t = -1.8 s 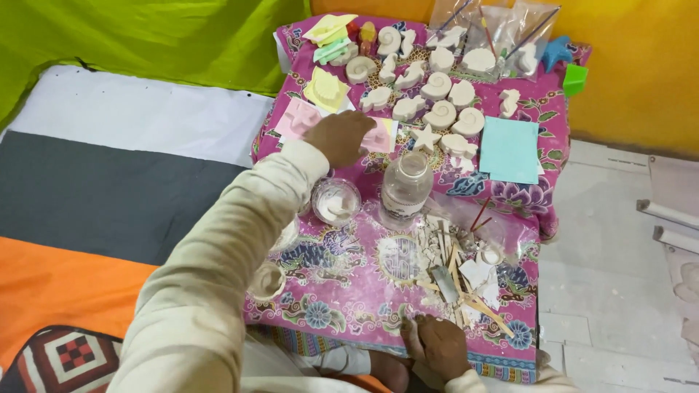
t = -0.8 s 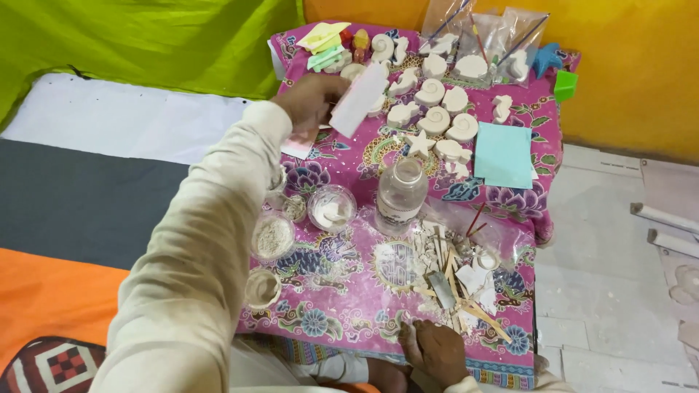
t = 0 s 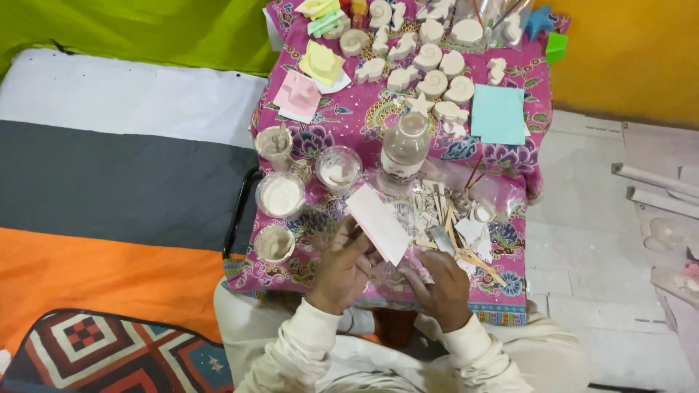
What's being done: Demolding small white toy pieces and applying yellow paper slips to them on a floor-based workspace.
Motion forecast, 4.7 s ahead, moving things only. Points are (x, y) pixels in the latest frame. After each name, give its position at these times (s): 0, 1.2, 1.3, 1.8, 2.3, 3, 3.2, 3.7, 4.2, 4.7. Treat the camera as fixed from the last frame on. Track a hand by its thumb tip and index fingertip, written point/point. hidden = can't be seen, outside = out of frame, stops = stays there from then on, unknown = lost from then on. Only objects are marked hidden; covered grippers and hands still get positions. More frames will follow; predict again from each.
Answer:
pink silicone fish mold: (374, 229) (395, 246) (387, 246) (358, 249) (365, 245) (399, 245) (402, 246) (410, 255) (421, 258) (424, 257)
white paper slip: (379, 223) (438, 214) (445, 218) (527, 120) (498, 115) stops
white plaster fish: hidden (389, 246) (380, 246) (356, 251) (365, 247) (399, 239) (397, 244) (403, 253) (413, 256) (411, 257)
left hand: (366, 241)/(364, 213) (367, 240)/(383, 240) (352, 231)/(374, 230) (365, 271)/(353, 241) (348, 246)/(349, 226) (376, 246)/(379, 244) (372, 246)/(365, 252) (382, 245)/(375, 251) (390, 248)/(386, 252) (397, 242)/(393, 256)
right hand: (401, 271)/(418, 254) (475, 221)/(468, 225) (480, 222)/(477, 225) (553, 139)/(552, 122) (499, 199)/(501, 190) (387, 279)/(396, 249) (385, 291)/(383, 268) (417, 273)/(448, 220) (446, 231)/(431, 250) (422, 249)/(427, 241)

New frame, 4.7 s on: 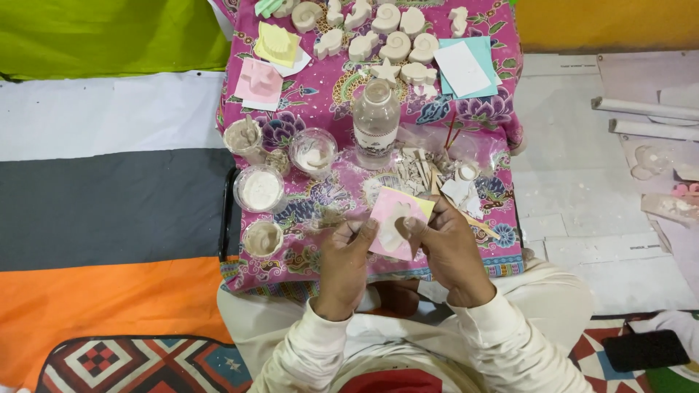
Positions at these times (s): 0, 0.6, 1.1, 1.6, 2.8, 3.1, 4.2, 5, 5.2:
pink silicone fish mold: (398, 223) (402, 228) (409, 230) (394, 220) (398, 202) (397, 209) (399, 210) (395, 188) (394, 190)
white plaster fish: (394, 227) (399, 233) (407, 240) (397, 228) (389, 206) (392, 209) (375, 208) (374, 214) (372, 218)
left hand: (377, 215)/(377, 230) (375, 217)/(376, 239) (392, 232)/(386, 255) (381, 207)/(382, 226) (380, 204)/(379, 215) (372, 199)/(373, 215) (384, 214)/(370, 196) (400, 222)/(372, 199) (397, 223)/(360, 193)
right hand: (404, 217)/(409, 209) (403, 225)/(401, 216) (414, 235)/(408, 211) (404, 226)/(393, 213) (396, 206)/(406, 200) (402, 215)/(400, 205) (384, 231)/(389, 219) (402, 211)/(402, 210) (395, 217)/(402, 214)

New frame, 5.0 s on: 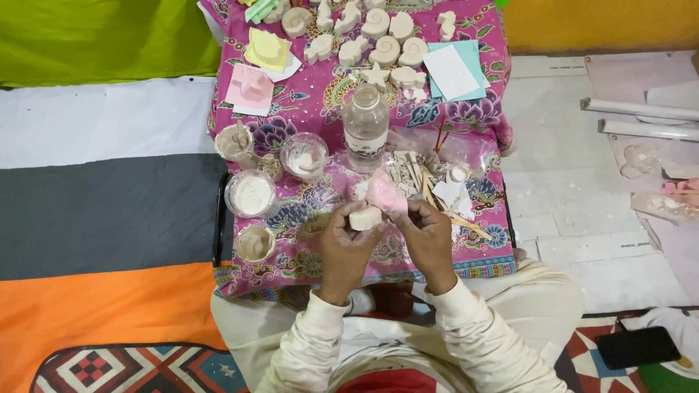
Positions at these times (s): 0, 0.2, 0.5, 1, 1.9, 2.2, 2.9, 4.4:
pink silicone fish mold: (386, 192) (384, 194) (392, 187) (396, 191) (387, 222) hidden hidden hidden
white plaster fish: (365, 218) (362, 222) (369, 222) (375, 226) (352, 216) (358, 212) (376, 218) (381, 218)
left hand: (390, 226)/(363, 203) (387, 227)/(350, 197) (388, 234)/(351, 198) (391, 241)/(353, 201) (346, 220)/(338, 197) (330, 214)/(358, 203) (395, 248)/(372, 202) (396, 241)/(387, 216)
right hand: (393, 215)/(393, 214) (386, 221)/(393, 217) (402, 205)/(408, 213) (410, 196)/(413, 205) (405, 212)/(401, 215) (400, 219)/(404, 206) (403, 236)/(395, 227) (438, 206)/(422, 230)

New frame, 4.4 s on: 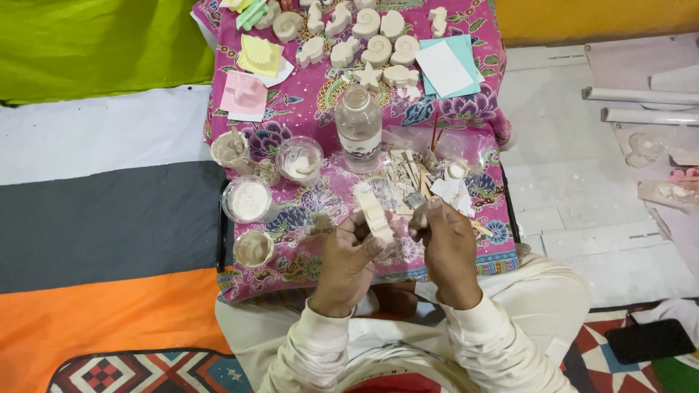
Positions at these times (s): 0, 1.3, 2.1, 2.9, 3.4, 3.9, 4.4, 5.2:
white plaster fish: (374, 214) (382, 220) (386, 221) (389, 218) (386, 218) (382, 218) (382, 219) (389, 211)
left hand: (389, 236)/(381, 212) (406, 247)/(379, 212) (408, 243)/(372, 208) (407, 245)/(383, 206) (406, 241)/(378, 208) (406, 243)/(375, 211) (407, 241)/(370, 207) (391, 234)/(370, 197)
right hand: (431, 200)/(416, 225) (396, 233)/(397, 225) (402, 224)/(398, 229) (406, 211)/(398, 218) (405, 207)/(399, 213) (399, 217)/(396, 219) (418, 206)/(413, 199) (402, 231)/(403, 192)

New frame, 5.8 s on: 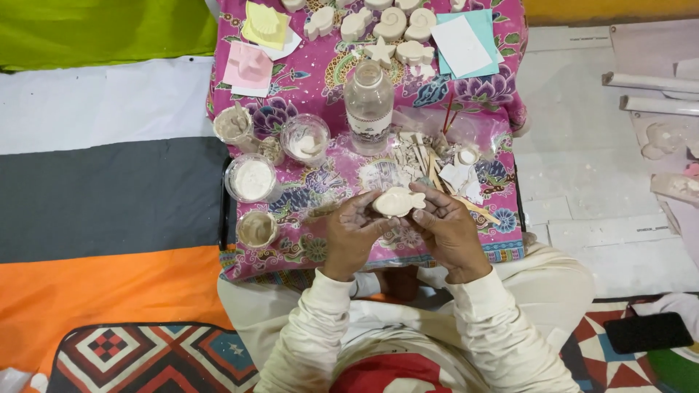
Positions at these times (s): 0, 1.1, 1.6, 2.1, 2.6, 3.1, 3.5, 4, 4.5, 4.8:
white plaster fish: (398, 202) (395, 204) (406, 205) (405, 205) (398, 205) (400, 207) (410, 211) (411, 211) (381, 205) (384, 206)
left hand: (400, 228)/(380, 193) (396, 229)/(376, 193) (397, 223)/(384, 196) (396, 224)/(387, 197) (398, 226)/(373, 184) (403, 229)/(364, 180) (421, 237)/(379, 184) (420, 227)/(410, 194) (373, 207)/(368, 187) (384, 211)/(374, 192)
right hand: (413, 215)/(414, 184) (409, 217)/(412, 187) (390, 223)/(410, 182) (386, 224)/(414, 182) (397, 223)/(406, 181) (406, 215)/(398, 189) (440, 203)/(408, 218) (427, 213)/(402, 204) (401, 214)/(399, 199) (388, 228)/(397, 201)

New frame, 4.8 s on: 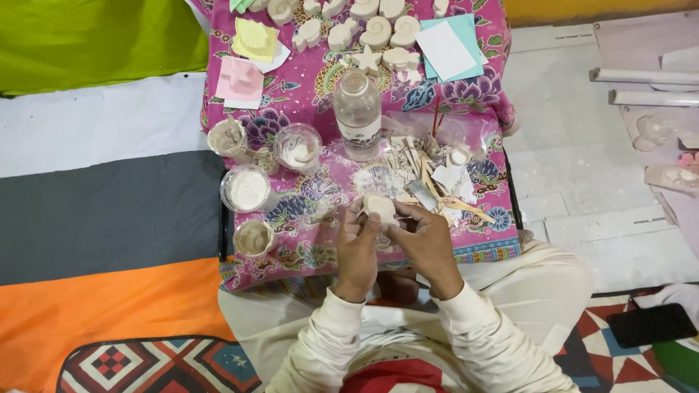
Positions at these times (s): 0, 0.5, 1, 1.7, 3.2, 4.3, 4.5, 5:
white plaster fish: (379, 210) (373, 217) (386, 211) (389, 213) outside outside outside (407, 5)
left hand: (379, 215)/(370, 196) (374, 208)/(372, 203) (361, 199)/(375, 194) (362, 204)/(367, 189) (350, 225)/(340, 209) stops
right hand: (385, 231)/(392, 204) (383, 230)/(386, 209) (397, 223)/(406, 193) (404, 222)/(406, 204) (418, 10)/outside outside (403, 1)/outside outside

